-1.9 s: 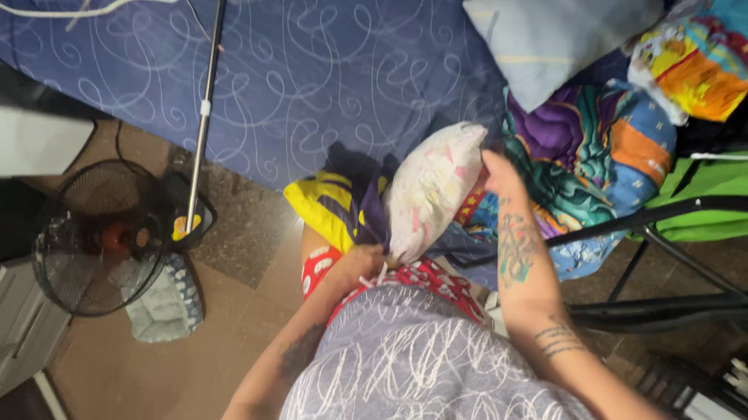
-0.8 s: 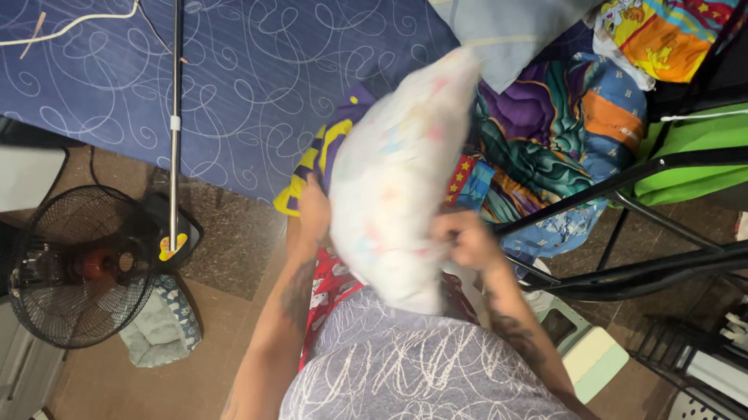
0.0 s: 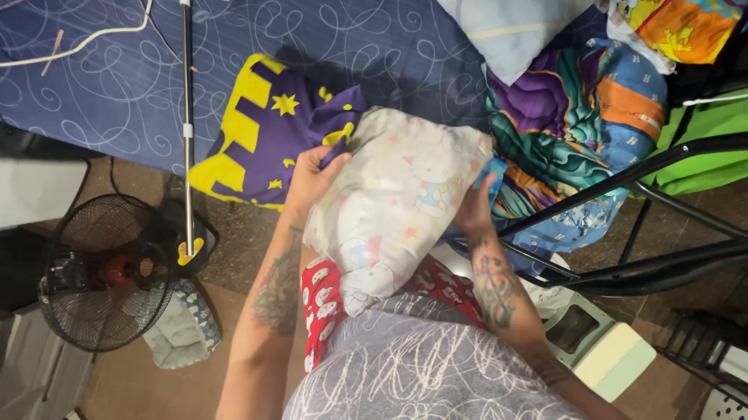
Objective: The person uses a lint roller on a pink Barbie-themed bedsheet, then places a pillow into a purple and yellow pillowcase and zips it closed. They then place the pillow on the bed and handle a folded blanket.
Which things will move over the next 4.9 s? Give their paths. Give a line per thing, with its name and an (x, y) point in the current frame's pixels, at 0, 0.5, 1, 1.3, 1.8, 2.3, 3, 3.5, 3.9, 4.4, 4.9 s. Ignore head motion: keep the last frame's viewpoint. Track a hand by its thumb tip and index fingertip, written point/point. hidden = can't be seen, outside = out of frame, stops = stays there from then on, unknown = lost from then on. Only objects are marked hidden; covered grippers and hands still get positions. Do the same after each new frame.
white pastel-print pillow: (395, 201) (376, 207) (395, 230) (395, 224) (396, 203) (402, 196) (419, 174) (422, 169) (438, 187) (417, 194) (422, 199)
purple and yellow pillowcase: (278, 131) (339, 96) (325, 97) (271, 154) (315, 127) (337, 142) (345, 134) (323, 162) (342, 142) (349, 168) (339, 168)
left hand: (345, 159)/(337, 168) (306, 141)/(299, 137) (331, 172)/(323, 154) (373, 213)/(373, 205) (301, 219)/(288, 210) (333, 218)/(334, 214) (311, 192)/(316, 195) (344, 202)/(337, 216) (336, 203)/(326, 206) (341, 218)/(324, 222) (343, 214)/(341, 208)
right hand: (489, 175)/(452, 157) (409, 224)/(402, 173) (415, 291)/(414, 252) (378, 244)/(390, 210) (445, 180)/(440, 169) (413, 234)/(412, 211) (441, 207)/(416, 197) (444, 199)/(418, 193) (443, 241)/(438, 215) (391, 273)/(398, 216) (356, 238)/(355, 216)

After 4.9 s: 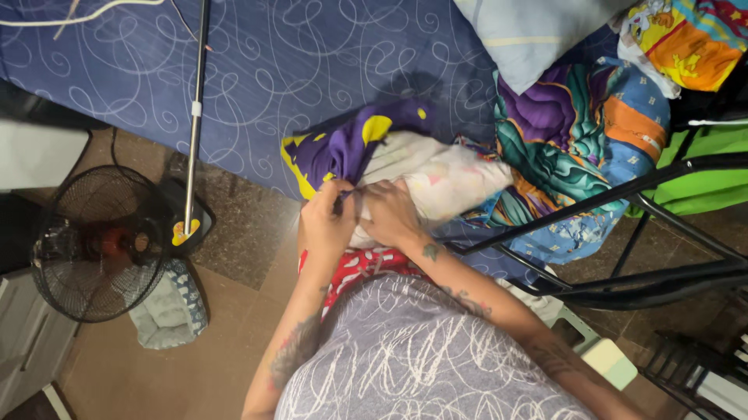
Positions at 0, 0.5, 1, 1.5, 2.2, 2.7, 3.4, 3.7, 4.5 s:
white pastel-print pillow: (427, 181) (430, 210) (388, 208) (403, 204) (376, 207) (356, 202) (398, 227) (391, 233) (379, 194)
purple and yellow pillowcase: (345, 142) (347, 159) (342, 153) (363, 139) (375, 142) (364, 146) (408, 161) (401, 176) (378, 131)
left hand: (347, 189)/(344, 183) (351, 202)/(347, 192) (302, 197)/(296, 191) (324, 189)/(316, 167) (394, 169)/(397, 157) (326, 165)/(328, 153) (351, 229)/(347, 207) (359, 232)/(341, 218) (325, 183)/(318, 178)
right hand: (358, 216)/(358, 194) (369, 182)/(372, 178) (451, 254)/(459, 194) (481, 196)/(474, 169) (397, 194)/(396, 178) (397, 173)/(401, 159) (437, 127)/(436, 109) (427, 213)/(434, 210) (382, 159)/(396, 164)

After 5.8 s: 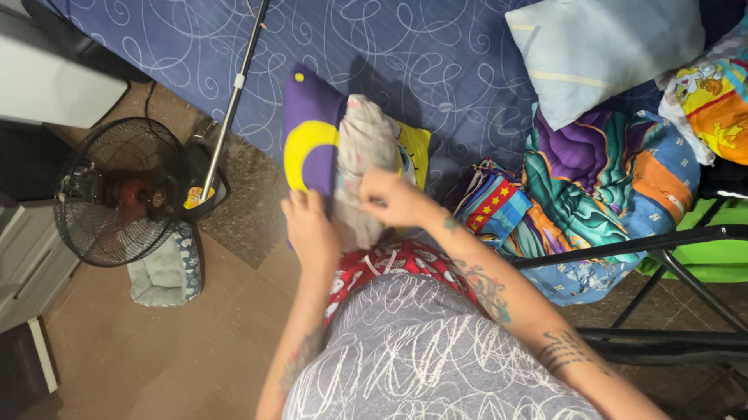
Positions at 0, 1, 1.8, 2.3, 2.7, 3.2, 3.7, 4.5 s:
white pastel-print pillow: (366, 163) (365, 181) (349, 163) (352, 170) (366, 203) (385, 228) (409, 213) (369, 201)
purple and yellow pillowcase: (327, 152) (330, 189) (347, 186) (355, 192) (374, 218) (380, 226) (393, 202) (398, 191)
left hand: (320, 217)/(315, 198) (370, 243)/(371, 229) (406, 241)/(402, 218) (382, 225)/(373, 221) (412, 252)/(403, 239) (388, 277)/(373, 247) (379, 237)/(364, 214) (421, 233)/(420, 224)
right hand: (362, 209)/(362, 194) (392, 186)/(393, 181) (370, 161)/(367, 158) (377, 197)/(364, 185) (378, 196)/(371, 183) (359, 198)/(353, 189) (469, 191)/(465, 185) (436, 221)/(439, 226)

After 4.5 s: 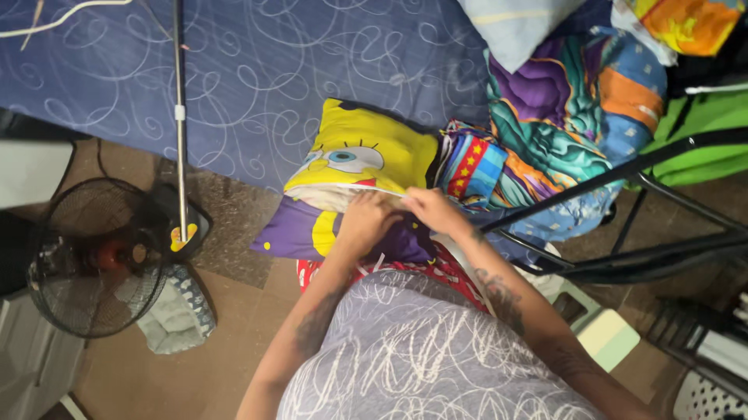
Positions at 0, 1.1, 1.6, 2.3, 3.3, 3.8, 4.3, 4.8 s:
white pastel-print pillow: (330, 198) (325, 176) (321, 175) (325, 176) (280, 178) hidden hidden hidden
purple and yellow pillowcase: (356, 181) (345, 169) (345, 169) (347, 167) (356, 177) (359, 173) (362, 175) (372, 160)
left hand: (390, 217)/(388, 208) (401, 201)/(400, 200) (400, 210)/(400, 198) (412, 206)/(411, 206) (323, 174)/(320, 174) (275, 169)/(271, 174) (286, 182)/(283, 185) (315, 169)/(322, 175)
right hand: (402, 202)/(407, 206) (420, 209)/(415, 212) (415, 201)/(413, 203) (425, 206)/(419, 208) (396, 223)/(404, 215) (432, 213)/(432, 208) (342, 200)/(347, 196) (367, 231)/(359, 164)

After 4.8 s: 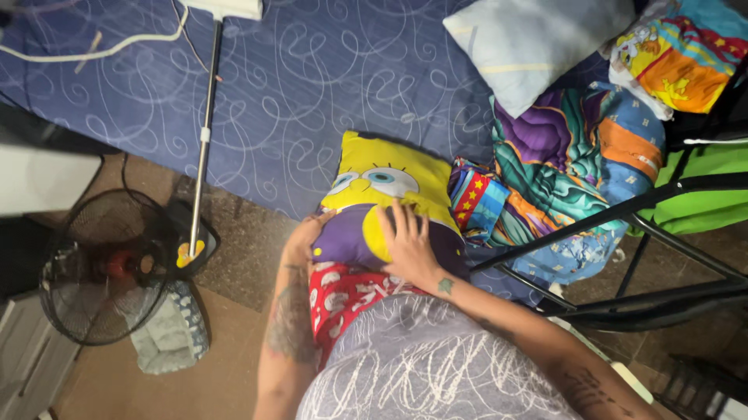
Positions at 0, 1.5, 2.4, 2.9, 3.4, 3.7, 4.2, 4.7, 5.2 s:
purple and yellow pillowcase: (388, 201) (358, 130) (375, 159) (366, 150) (357, 145) (347, 142) outside hidden hidden
left hand: (333, 209)/(338, 214) (369, 123)/(352, 102) (329, 169)/(311, 162) (340, 163)/(320, 144) (275, 178)/(284, 176) (220, 189)/(236, 179) (174, 73)/(211, 57) outside outside
right hand: (383, 269)/(378, 206) (363, 113)/(368, 88) (415, 137)/(421, 115) (397, 137)/(401, 112) (429, 138)/(427, 142) (468, 148)/(461, 146) outside/(746, 83) outside outside

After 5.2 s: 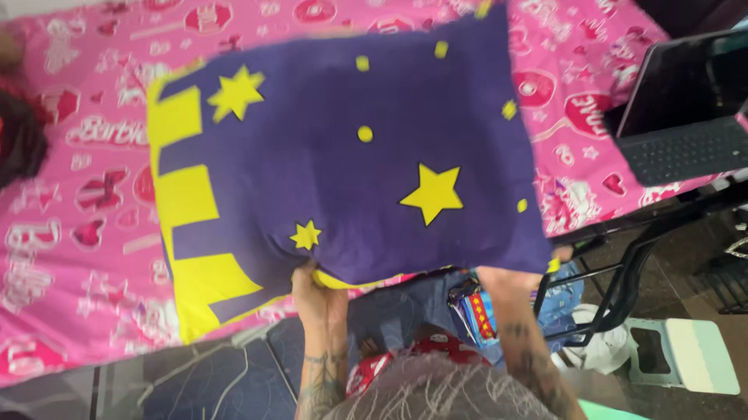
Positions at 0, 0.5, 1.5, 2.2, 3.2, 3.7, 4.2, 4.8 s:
purple and yellow pillowcase: (351, 163) (328, 128) outside outside hidden hidden hidden hidden
left hand: (313, 263)/(316, 240) (312, 218)/(306, 203) (116, 23)/(109, 22) (233, 137)/(223, 127) (389, 280)/(382, 266) (416, 334)/(415, 324) (400, 312)/(397, 305) (304, 297)/(298, 296)
right hand: (529, 221)/(509, 203) (477, 198)/(463, 177) (249, 12)/(254, 7) (274, 132)/(274, 120) (430, 269)/(417, 255) (459, 306)/(452, 293) (430, 278)/(420, 270) (320, 239)/(314, 238)

